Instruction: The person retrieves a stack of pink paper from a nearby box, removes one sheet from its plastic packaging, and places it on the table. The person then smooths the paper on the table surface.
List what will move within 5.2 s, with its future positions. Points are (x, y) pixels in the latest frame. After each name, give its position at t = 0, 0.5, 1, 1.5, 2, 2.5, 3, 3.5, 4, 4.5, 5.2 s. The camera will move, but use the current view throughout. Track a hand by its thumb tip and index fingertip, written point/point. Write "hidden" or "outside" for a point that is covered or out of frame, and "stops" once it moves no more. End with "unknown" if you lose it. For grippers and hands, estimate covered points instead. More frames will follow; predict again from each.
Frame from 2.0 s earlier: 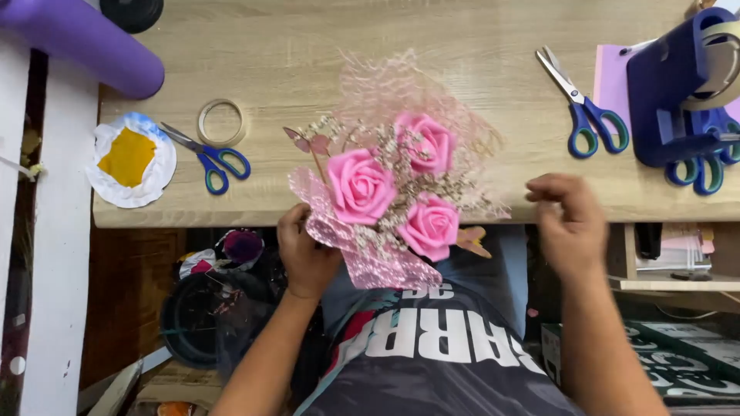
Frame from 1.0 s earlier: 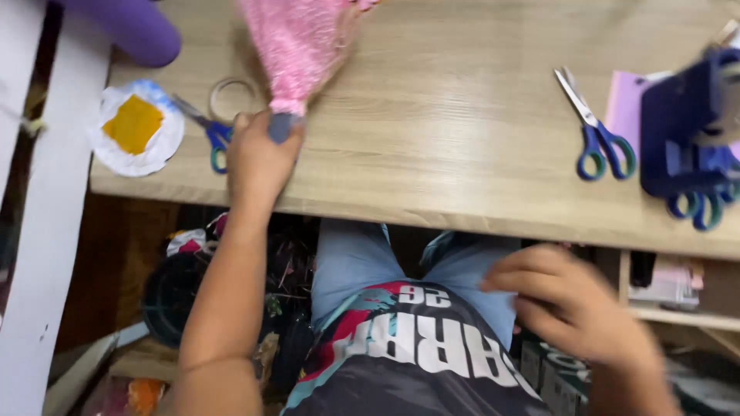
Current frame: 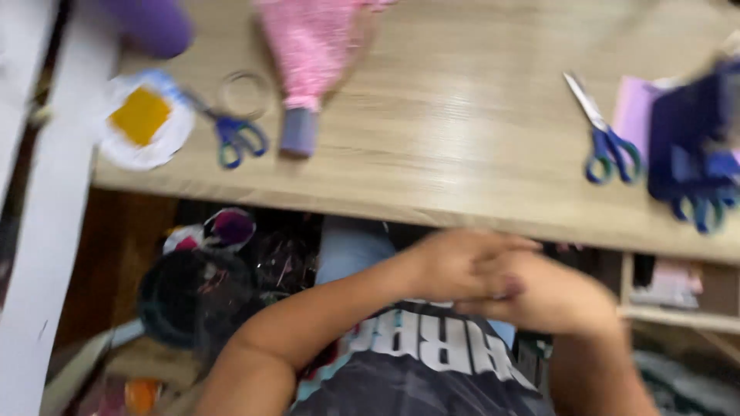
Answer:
pink rose bouquet: (308, 52) (308, 52) (308, 52) (307, 48) (285, 48) (273, 43) stops
blue and green scissors: (229, 127) (229, 127) (229, 127) (229, 127) (229, 127) (231, 123) (213, 125) (199, 120) stops
left hand: (519, 287)/(539, 248) (446, 337)/(447, 303) (506, 318)/(502, 287) (309, 135)/(274, 115) (291, 130)/(265, 117) (248, 118)/(243, 98) (229, 117)/(218, 102) (345, 179)/(337, 156) (391, 171)/(393, 152) (401, 171)/(407, 162) (404, 169)/(408, 163)
right hand: (464, 316)/(452, 303) (455, 287)/(419, 254) (421, 334)/(406, 303) (476, 285)/(473, 264) (468, 283)/(464, 267) (465, 287)/(462, 270) (461, 286)/(459, 272) (460, 271)/(458, 268) (467, 268)/(463, 270) (504, 169)/(492, 168) (501, 173)/(491, 172)

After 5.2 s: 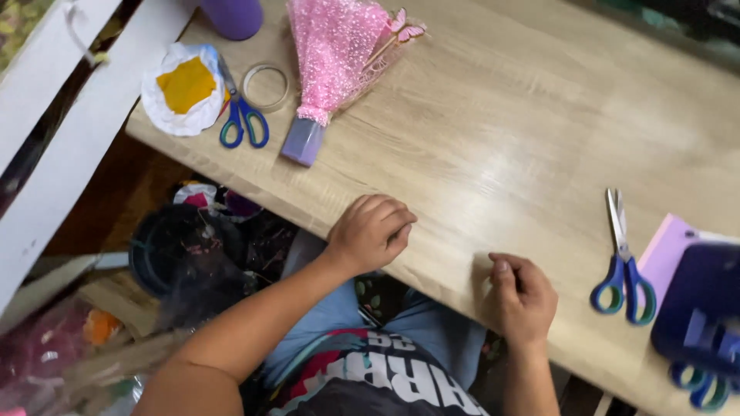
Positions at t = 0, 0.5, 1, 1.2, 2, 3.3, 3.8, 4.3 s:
pink rose bouquet: (330, 67) (330, 67) (330, 67) (330, 67) (330, 67) (311, 67) stops
left hand: (408, 227)/(414, 222) (400, 229)/(404, 223) (408, 232)/(412, 227) (408, 230)/(411, 227) (381, 213)/(387, 212) (280, 154)/(239, 128) (399, 322)/(398, 316) (367, 270)/(349, 279)
right hand: (503, 264)/(495, 259) (486, 252)/(485, 252) (490, 250)/(494, 255) (485, 268)/(486, 264) (451, 381)/(457, 366) (464, 368)/(462, 358) (468, 360)/(465, 383) (489, 350)/(473, 363)

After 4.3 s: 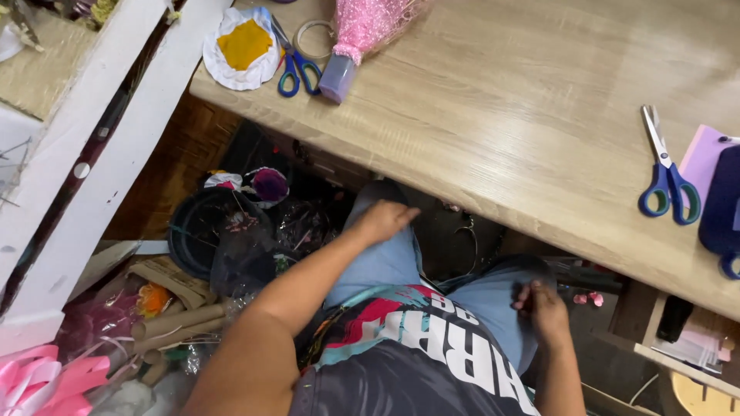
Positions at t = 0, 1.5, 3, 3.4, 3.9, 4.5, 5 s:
wooden desk drawer: (691, 337) (691, 337) (614, 288) hidden hidden hidden hidden
left hand: (417, 211)/(399, 224) (404, 182)/(394, 199) (404, 198)/(402, 209) stops
right hand: (537, 280)/(522, 295) (560, 276)/(539, 270) (630, 297)/(649, 292) (642, 309)/(641, 299) outside outside outside

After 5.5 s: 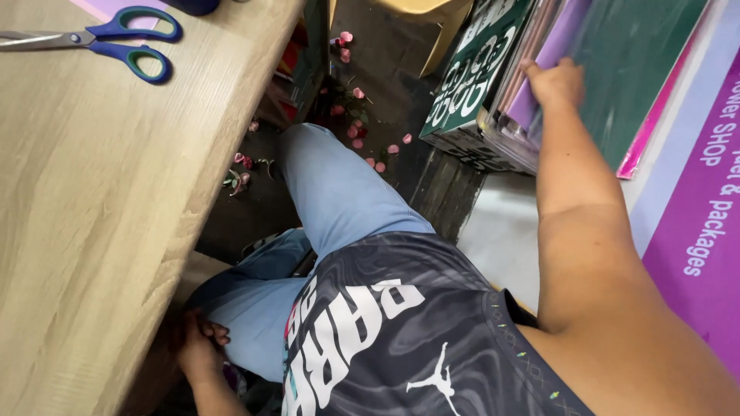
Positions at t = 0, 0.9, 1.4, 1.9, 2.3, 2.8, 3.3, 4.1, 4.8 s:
bunch of wrapped paper packs with dark green top: (613, 69) (595, 41) (601, 55) (608, 68) (613, 78) (618, 84) (611, 88) (602, 95) (591, 97)
left hand: (192, 314)/(202, 310) (229, 322)/(207, 304) (181, 311)/(196, 305) (213, 320)/(220, 329) (190, 314)/(198, 319) (181, 318)/(190, 314) stops
right hand: (523, 57)/(558, 63) (542, 70)/(554, 70) unknown

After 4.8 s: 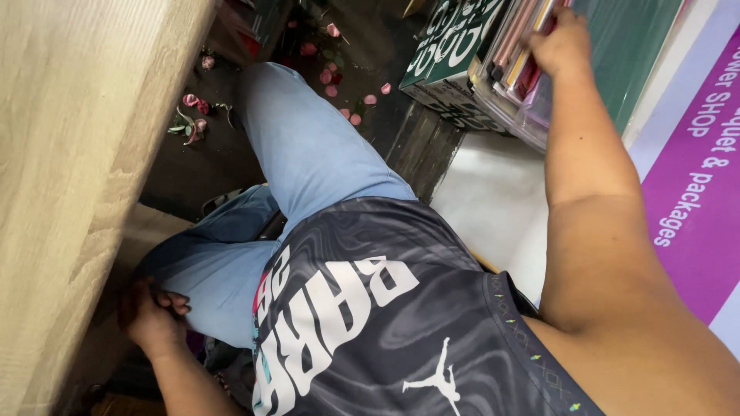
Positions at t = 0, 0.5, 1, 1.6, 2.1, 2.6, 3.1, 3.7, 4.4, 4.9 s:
right hand: (524, 35)/(554, 8) (552, 49)/(571, 6) (525, 49)/(546, 25) (549, 51)/(560, 17) (551, 49)/(564, 10) (522, 48)/(544, 37) (546, 43)/(539, 34) (550, 55)/(555, 20) (537, 54)/(552, 38) (549, 45)/(554, 36)

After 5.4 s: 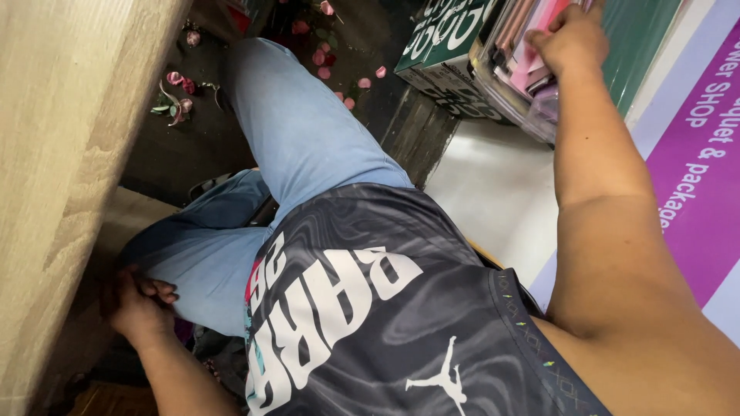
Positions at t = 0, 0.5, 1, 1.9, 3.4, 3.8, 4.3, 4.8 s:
bunch of wrapped paper packs with dark green top: (613, 52) (611, 50) (610, 50) (609, 51) (598, 79) (592, 75) (621, 57) (649, 34)
pack of pink paper in plastic: hidden hidden hidden hidden (547, 51) (547, 51) (558, 40) (559, 24)
left hand: (127, 274)/(136, 269) (133, 277)/(139, 270) (128, 273)/(138, 270) (126, 271)/(138, 267) (319, 110)/(315, 115) (522, 88)/(523, 62) (543, 50)/(532, 36) (544, 51)/(528, 35)
right hand: (530, 34)/(556, 33) (554, 40)/(552, 31) (526, 32)/(544, 25) (524, 37)/(549, 29) (615, 51)/(627, 48) (608, 56)/(624, 58) (629, 42)/(636, 14) (619, 40)/outside

